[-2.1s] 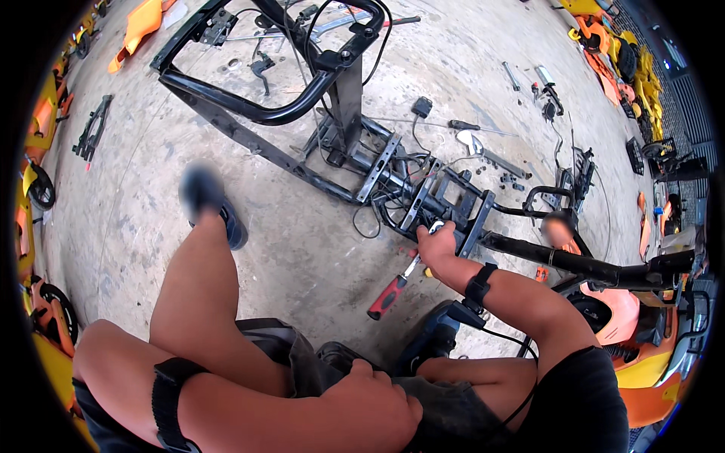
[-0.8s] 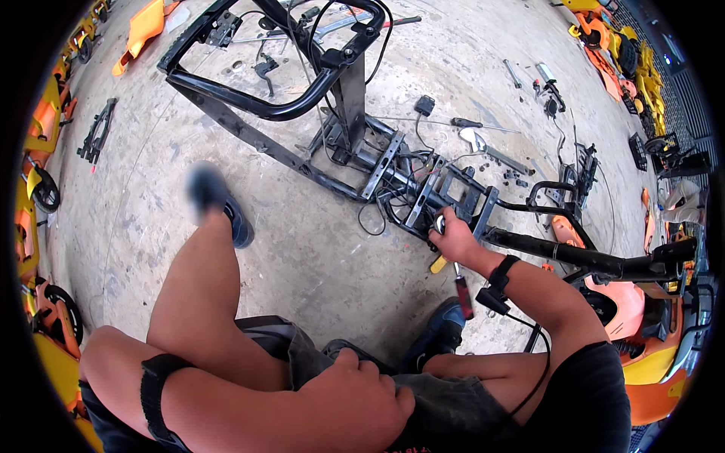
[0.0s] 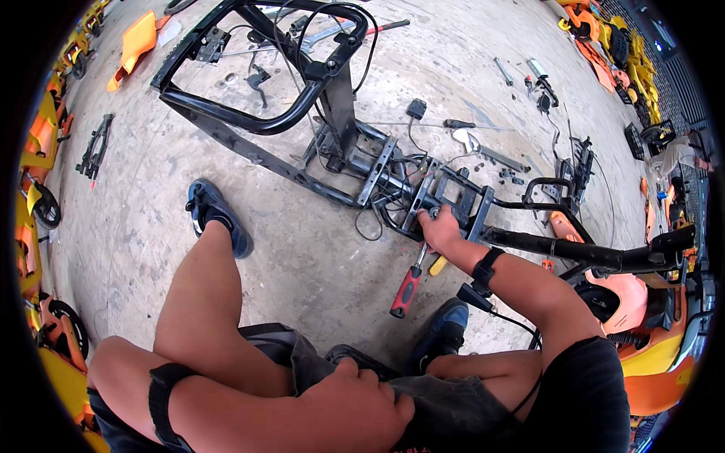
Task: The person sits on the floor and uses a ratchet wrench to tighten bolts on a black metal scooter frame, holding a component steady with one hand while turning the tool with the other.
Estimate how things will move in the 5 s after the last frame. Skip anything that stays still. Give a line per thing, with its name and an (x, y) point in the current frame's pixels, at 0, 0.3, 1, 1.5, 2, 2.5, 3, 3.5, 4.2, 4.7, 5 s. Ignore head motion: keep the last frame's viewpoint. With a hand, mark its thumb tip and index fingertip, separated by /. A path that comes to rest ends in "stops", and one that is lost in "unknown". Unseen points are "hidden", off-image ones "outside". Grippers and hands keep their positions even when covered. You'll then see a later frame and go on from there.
red-handled ratchet wrench: (417, 267) (418, 270) (426, 286) (406, 282) (387, 274) (389, 278) (383, 212) (394, 183) (383, 224) (382, 205) (387, 193)
left hand: (381, 426)/(382, 410) (369, 427)/(371, 412) (376, 421)/(378, 411) (372, 424)/(383, 408) (375, 421)/(386, 403) (377, 427)/(385, 408) (359, 428)/(367, 410) (355, 433)/(367, 411) (365, 427)/(373, 407) (365, 422)/(373, 400) (370, 421)/(376, 399)
right hand: (419, 210)/(436, 215) (424, 215)/(444, 209) (416, 247)/(423, 237) (415, 249)/(409, 244) (404, 247)/(397, 243) (408, 248)/(401, 240) (421, 227)/(429, 222) (422, 212)/(433, 213) (421, 231)/(428, 223) (417, 225)/(428, 221) (417, 220)/(428, 218)

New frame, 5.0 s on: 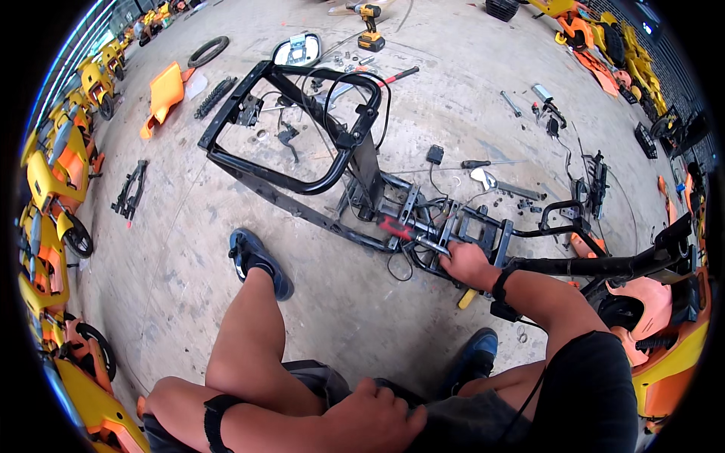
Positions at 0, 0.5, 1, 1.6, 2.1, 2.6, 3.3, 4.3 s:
red-handled ratchet wrench: (413, 237) (413, 292) (407, 242) (404, 272) (406, 259) (405, 250) (406, 282) (407, 284)
left hand: (400, 431)/(407, 413) (397, 427)/(408, 402) (402, 419)/(403, 401) (409, 430)/(420, 405) (404, 426)/(419, 402) (408, 433)/(416, 410) (408, 430)/(420, 400) (406, 428)/(419, 398)
right hand: (442, 258)/(452, 256) (445, 283)/(448, 273) (438, 266)/(448, 262) (439, 278)/(445, 269) (439, 273)/(447, 267) (438, 269)/(447, 264) (442, 277)/(446, 268) (441, 282)/(445, 274)

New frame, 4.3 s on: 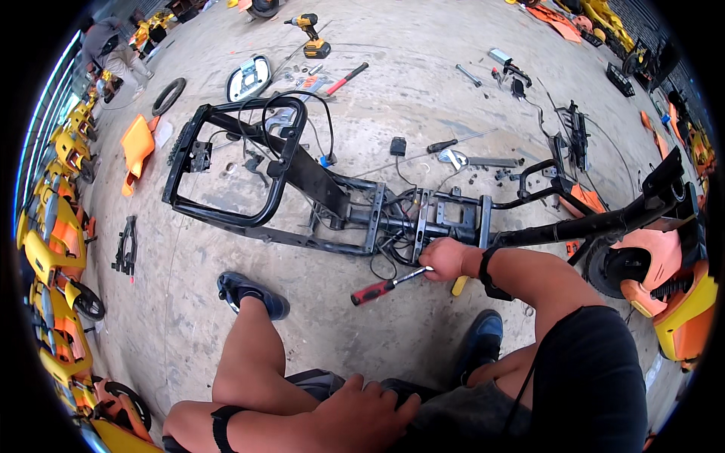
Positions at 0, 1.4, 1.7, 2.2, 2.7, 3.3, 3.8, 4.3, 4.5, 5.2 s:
red-handled ratchet wrench: (393, 283) (412, 300) (408, 207) (406, 284) (398, 264) (424, 202) (415, 204) (413, 212) (405, 219) (404, 280)
left hand: (396, 432)/(407, 400) (402, 433)/(401, 418) (401, 436)/(401, 419) (402, 439)/(402, 413) stops
right hand: (427, 273)/(430, 264) (435, 277)/(437, 267) (424, 234)/(438, 238) (432, 270)/(437, 260) (427, 260)/(433, 251) (429, 229)/(442, 237) (427, 229)/(441, 234) (428, 241)/(443, 246) (426, 245)/(441, 248) (432, 265)/(435, 258)

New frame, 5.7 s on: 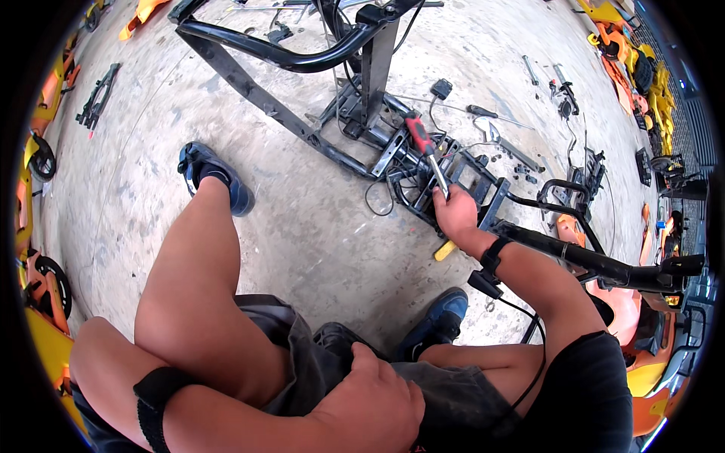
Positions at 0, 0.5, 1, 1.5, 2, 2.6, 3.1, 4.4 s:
red-handled ratchet wrench: (431, 155) (391, 217) (442, 156) (385, 242) (462, 155) (431, 156) (401, 182) (427, 155)
left hand: (400, 426)/(396, 385) (393, 414)/(393, 388) stops
right hand: (438, 189)/(447, 200) (429, 223)/(436, 217) (441, 191)/(448, 203) (423, 238)/(429, 230) (448, 186)/(453, 198) (436, 195)/(444, 203) (429, 211)/(438, 209) (436, 191)/(444, 200)

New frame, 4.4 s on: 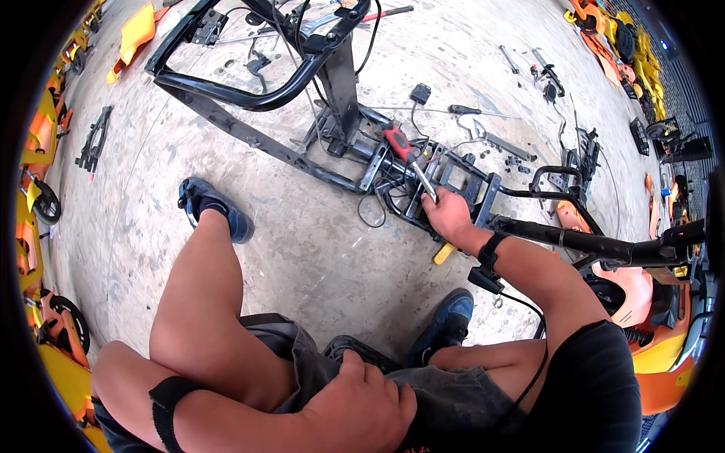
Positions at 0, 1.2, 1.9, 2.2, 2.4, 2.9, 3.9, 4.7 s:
red-handled ratchet wrench: (412, 162) (391, 255) (439, 157) (419, 161) (407, 167) (383, 215) (433, 159) (397, 180)
right hand: (425, 197)/(435, 204) (425, 235)/(428, 227) (434, 189)/(440, 199) (426, 197)/(436, 203) (424, 202)/(433, 207) (424, 223)/(427, 217) (429, 191)/(435, 202) (419, 210)/(430, 213)

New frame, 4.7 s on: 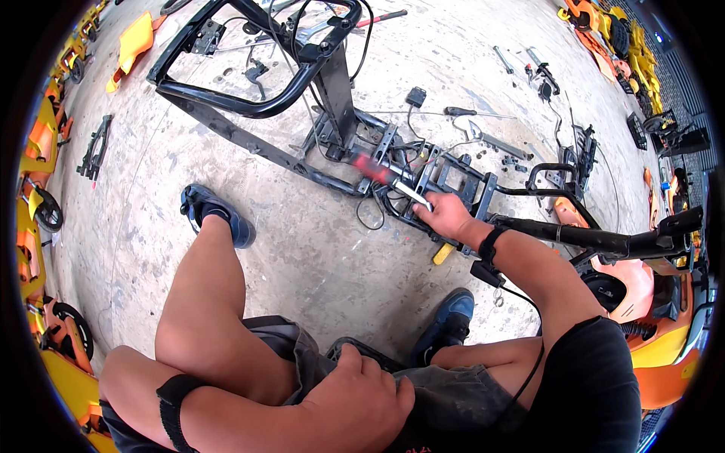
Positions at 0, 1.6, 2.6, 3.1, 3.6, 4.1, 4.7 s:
red-handled ratchet wrench: (394, 182) (417, 163) (386, 233) (381, 214) (427, 160) (395, 182) (388, 236)
right hand: (417, 211)/(428, 213) (424, 195)/(433, 205) (425, 232)/(428, 224) (417, 224)/(425, 220) (429, 195)/(435, 204) (420, 214)/(426, 213) (427, 232)/(430, 225)

